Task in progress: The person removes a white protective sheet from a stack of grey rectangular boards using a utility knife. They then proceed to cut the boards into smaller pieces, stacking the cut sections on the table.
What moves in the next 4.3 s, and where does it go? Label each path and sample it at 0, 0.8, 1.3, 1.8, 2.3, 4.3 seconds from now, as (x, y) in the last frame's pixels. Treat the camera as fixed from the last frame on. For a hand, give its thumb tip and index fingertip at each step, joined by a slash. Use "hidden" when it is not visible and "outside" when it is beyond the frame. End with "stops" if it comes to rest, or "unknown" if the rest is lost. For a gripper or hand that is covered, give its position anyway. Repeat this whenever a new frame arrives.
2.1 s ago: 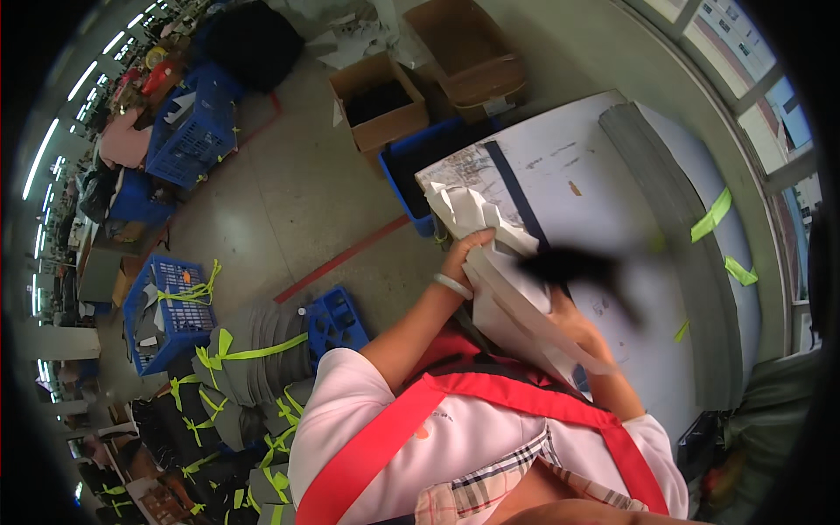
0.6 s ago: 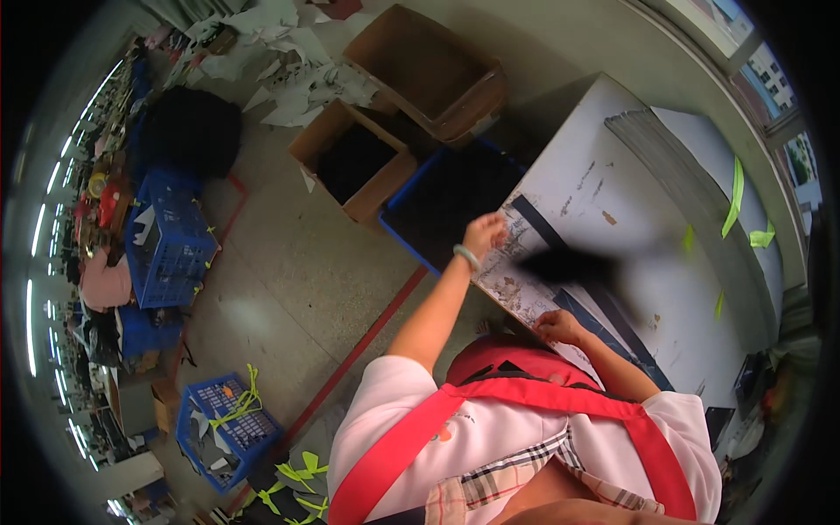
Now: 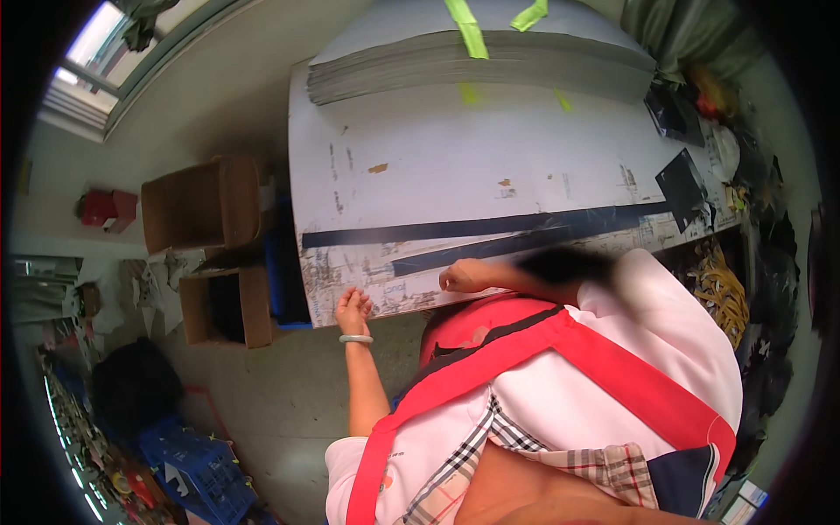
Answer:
batch of grey boards: (479, 24) (479, 24) (479, 24) (527, 46) (530, 62) (490, 32)
black rectangular sheet: (682, 188) (682, 188) (682, 188) (682, 188) (682, 188) (693, 168)
left hand: (356, 291)/(354, 286) (531, 195)/(528, 190) (533, 37)/(532, 30) outside outside (573, 189)/(574, 188)
right hand: (449, 290)/(446, 287) (630, 92)/(627, 88) (628, 33)/(630, 35) (625, 36)/(628, 44) (633, 40)/(637, 56) (689, 193)/(687, 197)

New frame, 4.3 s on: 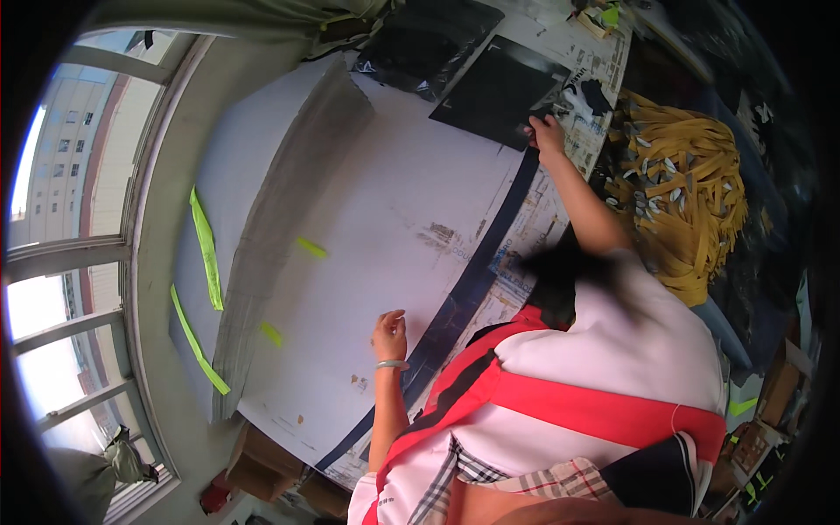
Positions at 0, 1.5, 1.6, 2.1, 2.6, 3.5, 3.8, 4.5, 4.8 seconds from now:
batch of grey boards: (249, 203) (249, 203) (249, 203) (249, 203) (215, 209) (211, 197) stops
black rectangular sheet: (501, 92) (418, 45) stops
left hand: (401, 320)/(402, 313) (393, 332)/(393, 326) (385, 336)/(386, 329) (321, 399)/(318, 394) (302, 413)/(299, 409) stops
right hand: (531, 115)/(536, 114) (288, 257)/(270, 244) (280, 274)/(260, 261) (231, 392)/(220, 389) (218, 410)/(203, 415) (224, 402)/(218, 400) (225, 405)/(219, 399) stops

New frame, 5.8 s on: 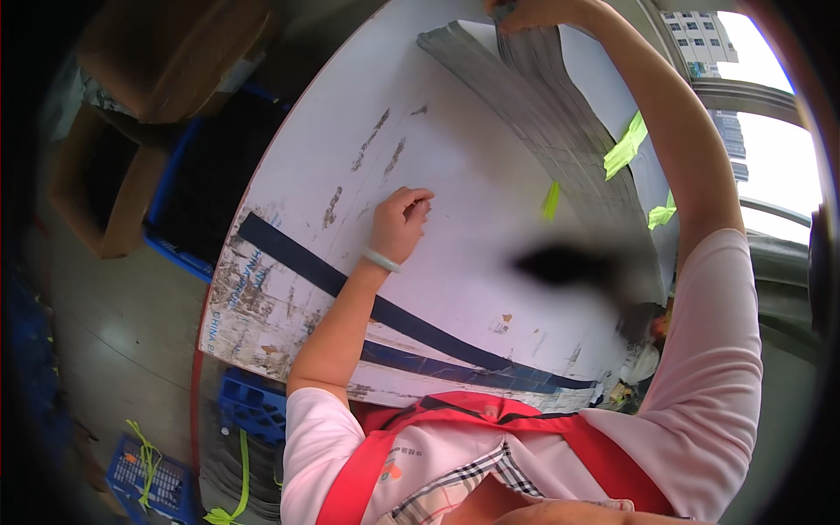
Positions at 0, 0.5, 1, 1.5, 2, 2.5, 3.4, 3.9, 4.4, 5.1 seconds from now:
batch of grey boards: (617, 131) (615, 134) (621, 144) (622, 143) (620, 161) (617, 170) (610, 236) (511, 336) (511, 324) (519, 353)
left hand: (425, 204)/(432, 200) (536, 41)/(516, 22) (539, 56)/(523, 39) (569, 57)/(549, 54) (576, 49)/(550, 40) (537, 39)/(505, 35) (589, 170)/(548, 136) (343, 345)/(334, 321) (322, 313)/(322, 299) (387, 370)/(376, 349)
right hand: (507, 29)/(506, 21) (511, 23)/(504, 13) (597, 135)/(597, 117) (565, 142)/(572, 120) (620, 165)/(598, 144) (655, 259)/(639, 247) (662, 313)/(655, 305) (581, 388)/(571, 379) (580, 382)/(570, 373) (573, 409)/(568, 401)

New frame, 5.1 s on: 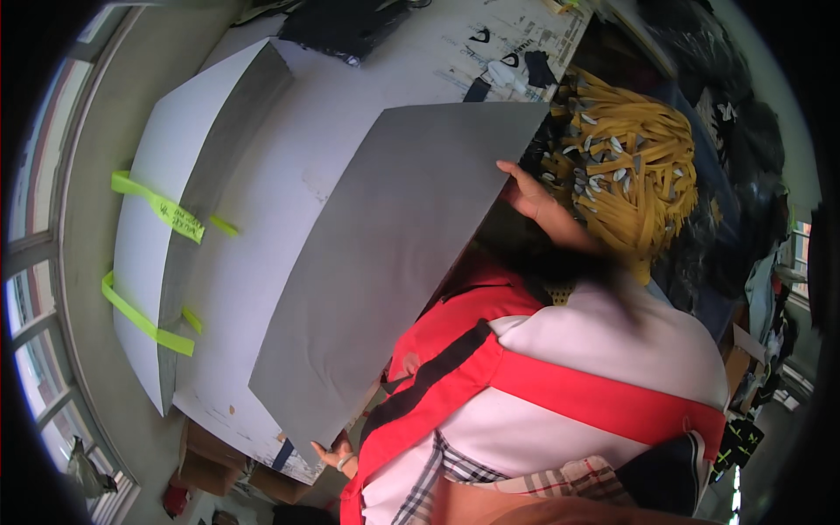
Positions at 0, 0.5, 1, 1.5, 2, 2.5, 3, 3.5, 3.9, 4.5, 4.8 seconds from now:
batch of grey boards: (374, 256) (372, 261) (379, 265) (371, 242) (357, 233) (354, 225) stops
black face mask: (538, 68) (538, 68) (538, 68) (538, 68) (538, 68) (519, 62) (496, 44) (496, 45) (505, 40) (515, 36) (501, 39)
left hand: (310, 442)/(313, 427) (308, 442)/(313, 428) (309, 443)/(313, 428) (302, 445)/(306, 432) (305, 440)/(310, 429) (316, 434)/(316, 421) (323, 420)/(326, 413) (336, 411)/(335, 405) (337, 408)/(335, 403) (331, 407)/(332, 401) (332, 412)/(334, 410)
right hand: (500, 162)/(489, 160) (495, 159)/(485, 157) (494, 160)/(481, 163) (491, 159)/(483, 156) (504, 164)/(491, 167) (520, 63)/(523, 48) (512, 27)/(516, 18) (510, 36)/(511, 33) (497, 38)/(504, 21) (473, 42)/(470, 30) (520, 30)/(519, 25)

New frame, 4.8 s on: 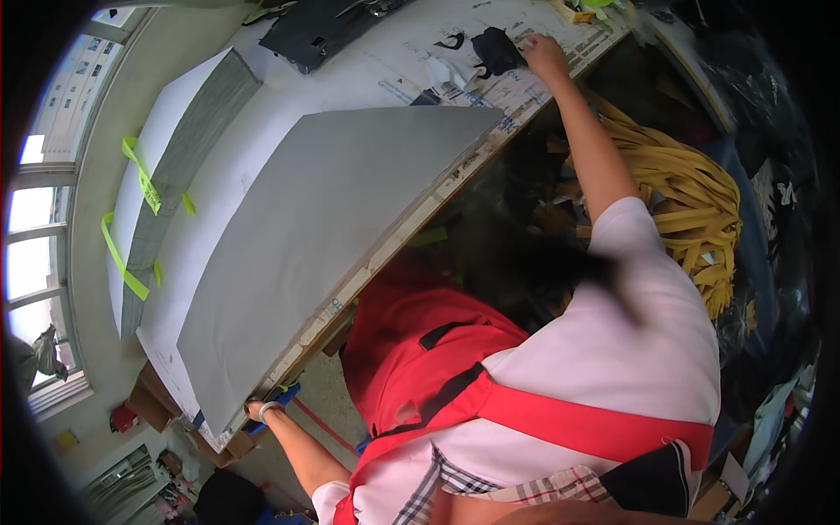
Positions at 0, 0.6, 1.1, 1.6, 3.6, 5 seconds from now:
black face mask: (497, 51) (495, 51) (495, 51) (495, 51) (534, 42) (538, 46)
pale blue face mask: (449, 74) (449, 74) (449, 74) (449, 74) (449, 74) (505, 56)
right hand: (524, 42)/(526, 37) (519, 65)/(523, 55) (533, 62)/(536, 53) (529, 53)/(530, 51) (532, 37)/(540, 18) (499, 76)/(503, 73)

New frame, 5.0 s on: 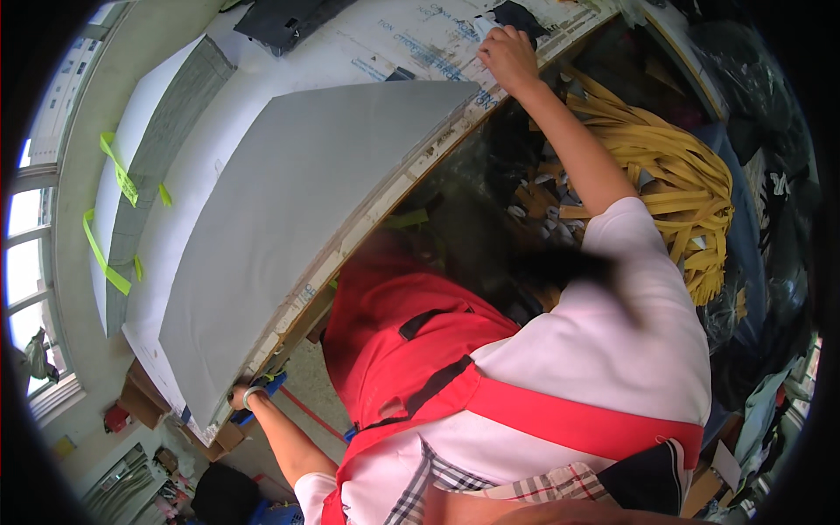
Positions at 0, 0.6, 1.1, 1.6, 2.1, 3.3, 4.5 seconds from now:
batch of grey boards: (282, 217) (282, 217) (292, 214) (267, 221) (279, 214) (290, 196) (286, 225)
left hand: (230, 384)/(232, 386) (230, 382)/(232, 384) (227, 384)/(226, 378) (208, 387)/(216, 376) (215, 377)/(223, 370) (226, 370)/(229, 364) (197, 417)/(209, 416)
right hand: (480, 53)/(484, 50) (484, 45)/(488, 42) (517, 66)/(514, 60) (474, 58)/(462, 57) (458, 53)/(465, 56) (479, 58)/(478, 48) (478, 45)/(475, 44)

